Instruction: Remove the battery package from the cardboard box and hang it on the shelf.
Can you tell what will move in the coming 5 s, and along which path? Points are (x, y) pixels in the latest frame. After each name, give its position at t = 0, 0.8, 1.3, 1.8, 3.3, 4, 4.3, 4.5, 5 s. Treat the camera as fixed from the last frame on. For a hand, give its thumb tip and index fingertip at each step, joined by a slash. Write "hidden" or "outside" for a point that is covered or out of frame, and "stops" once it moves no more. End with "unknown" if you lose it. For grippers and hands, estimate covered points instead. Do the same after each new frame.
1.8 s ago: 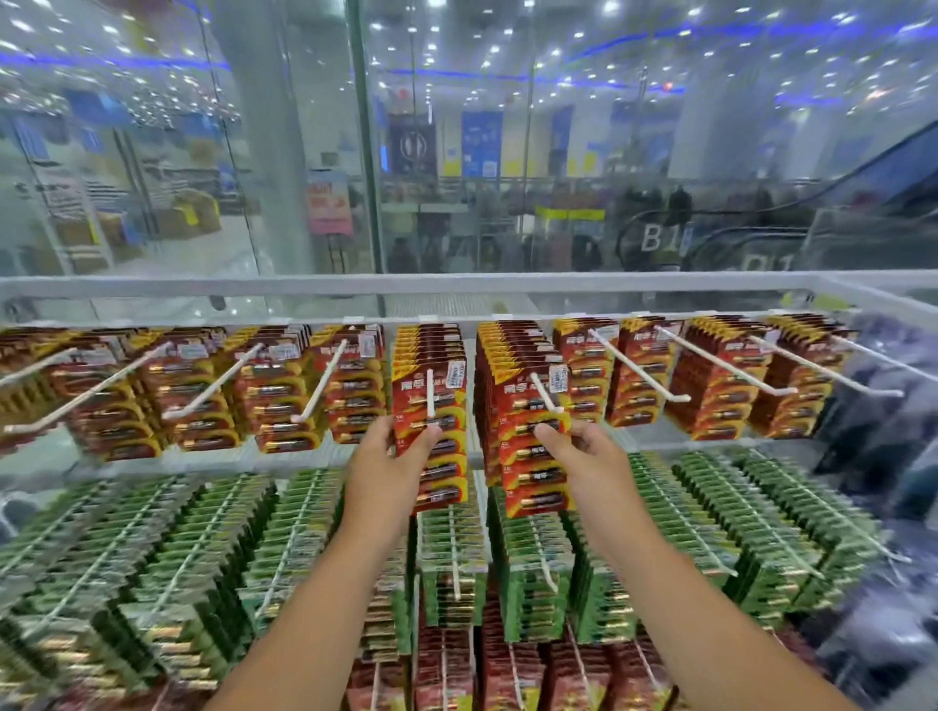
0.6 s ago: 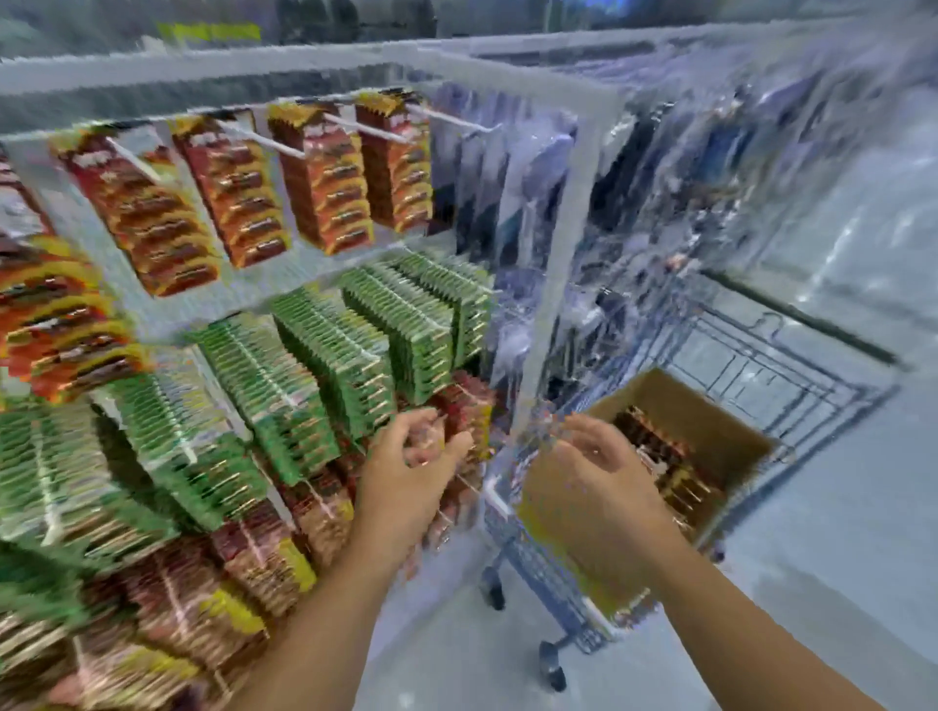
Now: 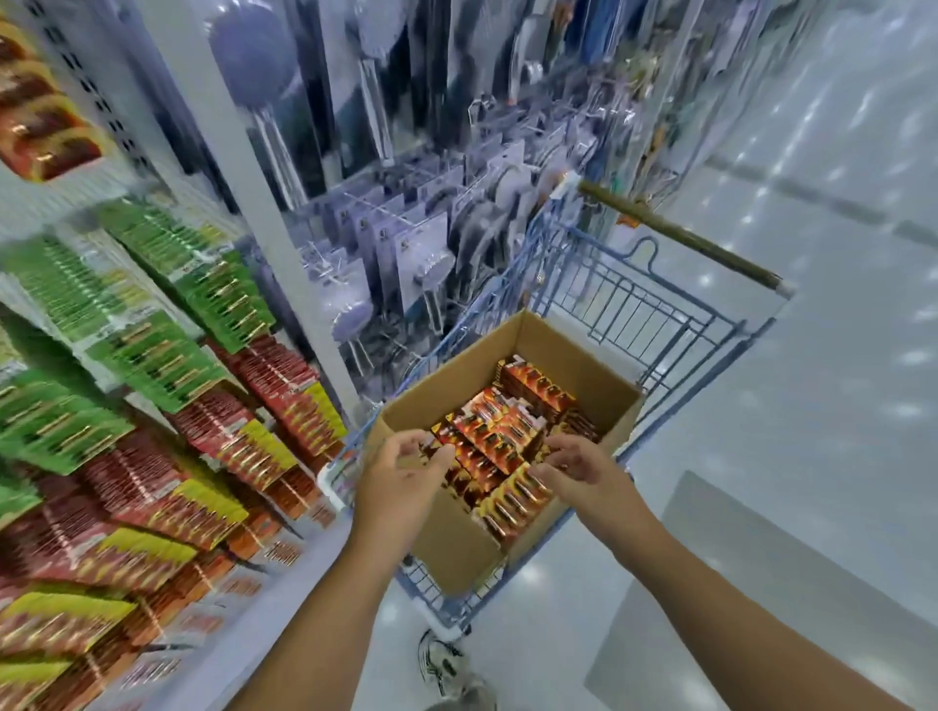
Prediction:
red and yellow battery pack: hidden (423, 444) (423, 467) (428, 467) (400, 421) hidden hidden hidden hidden
red and yellow battery pack: (513, 503) (513, 503) (513, 500) (521, 488) (463, 382) outside hidden hidden outside
left hand: (449, 443)/(430, 434) (458, 430)/(433, 443) (442, 462)/(421, 480) (447, 463)/(432, 463) (389, 416)/(382, 408) unknown
right hand: (531, 466)/(538, 443) (511, 469)/(495, 457) (510, 493)/(494, 483) (526, 477)/(517, 474) (455, 375)/(441, 369) outside unknown

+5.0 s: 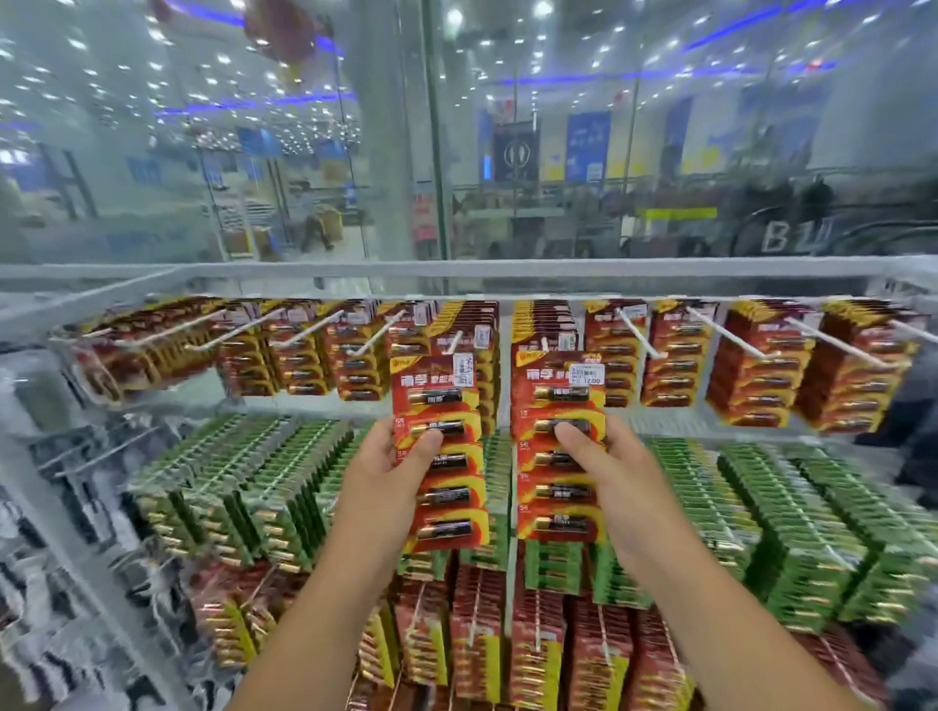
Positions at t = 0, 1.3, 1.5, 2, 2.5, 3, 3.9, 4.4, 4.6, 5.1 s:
red and yellow battery pack: (440, 452) (465, 382) stops
red and yellow battery pack: (558, 447) (544, 400) stops
left hand: (433, 423)/(434, 409) (444, 422)/(425, 411) (464, 464)/(449, 446) outside outside outside outside outside outside outside
right hand: (560, 421)/(554, 410) (545, 422)/(563, 409) (565, 475)/(588, 459) outside outside outside outside outside outside outside

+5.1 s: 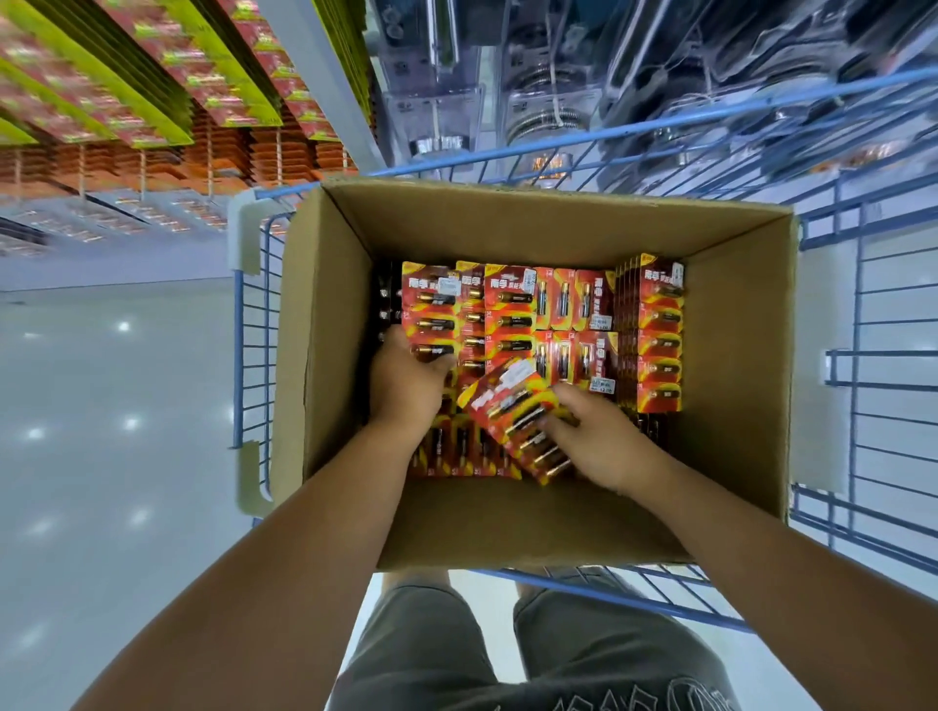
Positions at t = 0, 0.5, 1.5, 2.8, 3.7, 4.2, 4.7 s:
red and yellow battery pack: (431, 328) (328, 308) hidden hidden hidden hidden hidden
red and yellow battery pack: (523, 419) (556, 327) hidden hidden hidden hidden hidden
left hand: (453, 351)/(424, 329) (348, 312)/(316, 255) unknown
right hand: (538, 413)/(523, 406) (559, 302)/(538, 282) unknown

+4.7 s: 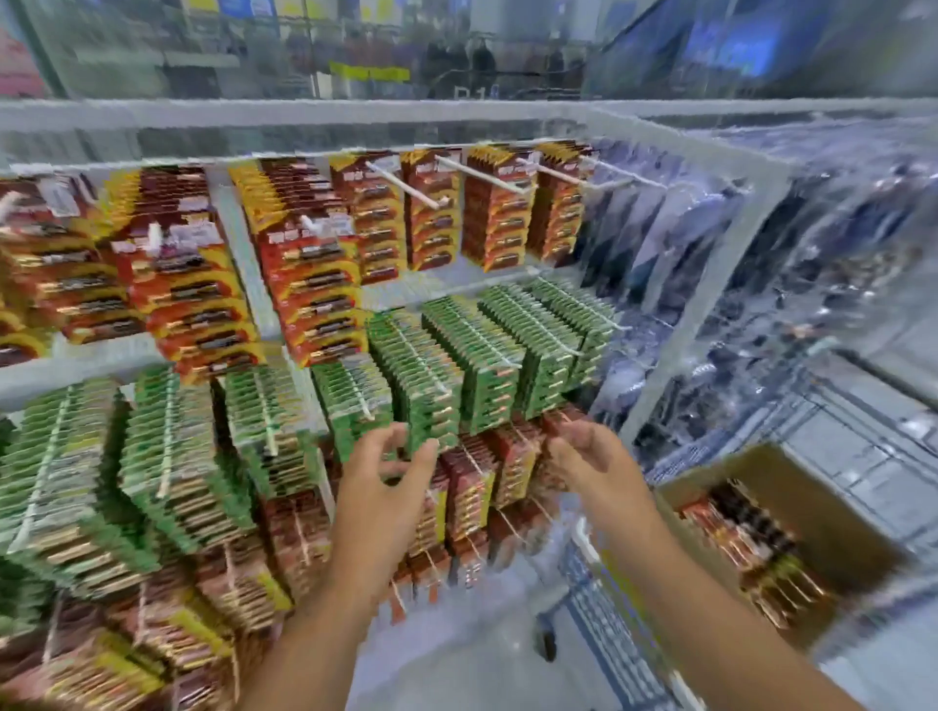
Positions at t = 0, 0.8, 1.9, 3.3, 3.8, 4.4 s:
red and yellow battery pack: hidden (707, 552) (707, 552) (715, 533) (770, 468) (809, 582)
red and yellow battery pack: hidden (742, 631) (742, 631) (774, 543) (782, 442) (778, 473)
left hand: (428, 436)/(410, 420) (784, 506)/(761, 501) (711, 525)/(690, 534) (711, 519)/(708, 511) (768, 453)/(752, 445) (798, 566)/(766, 550)
right hand: (552, 440)/(556, 430) (906, 552)/(902, 545) (772, 602)/(746, 587) (785, 536)/(767, 528) (796, 428)/(778, 426) (816, 462)/(760, 447)

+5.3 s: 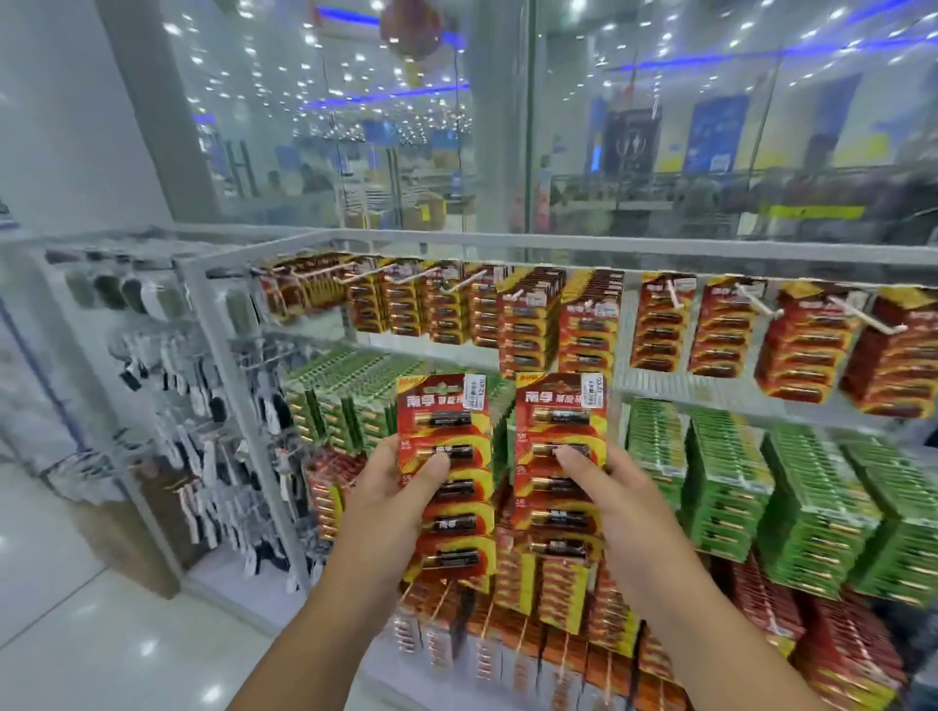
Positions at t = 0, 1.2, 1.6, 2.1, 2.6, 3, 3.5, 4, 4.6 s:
red and yellow battery pack: (446, 475) (393, 333) (402, 332) (423, 317) (444, 307) stops
red and yellow battery pack: (560, 465) (437, 336) (441, 340) (461, 324) (482, 306) stops
left hand: (441, 451)/(440, 428) (386, 308)/(390, 302) (397, 306)/(400, 300) (415, 297)/(415, 294) (434, 297)/(423, 299) (405, 321)/(401, 319) (440, 376)/(442, 373) (714, 622)/(707, 605) outside
right hand: (554, 442)/(549, 429) (430, 307)/(459, 309) (434, 325)/(447, 323) (453, 309)/(460, 312) (472, 296)/(484, 303) (474, 321)/(501, 336) (474, 377)/(500, 375) outside outside

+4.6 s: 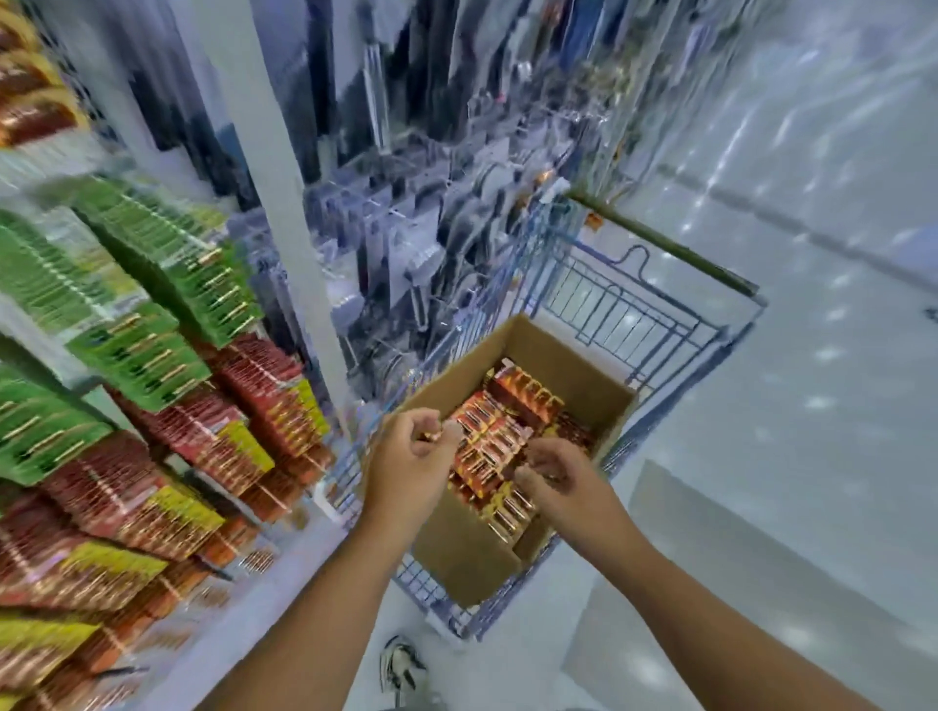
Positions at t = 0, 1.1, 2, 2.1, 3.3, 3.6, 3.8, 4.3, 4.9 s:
red and yellow battery pack: hidden (460, 444) (458, 440) (456, 426) hidden hidden hidden hidden hidden
red and yellow battery pack: (509, 512) (508, 505) (505, 498) (513, 466) outside hidden hidden hidden hidden
left hand: (455, 422)/(443, 418) (470, 431)/(437, 447) (463, 430)/(444, 425) (464, 417)/(443, 411) unknown
right hand: (516, 469)/(523, 447) (519, 503)/(496, 483) (514, 489)/(513, 488) (523, 460)/(521, 458) outside unknown

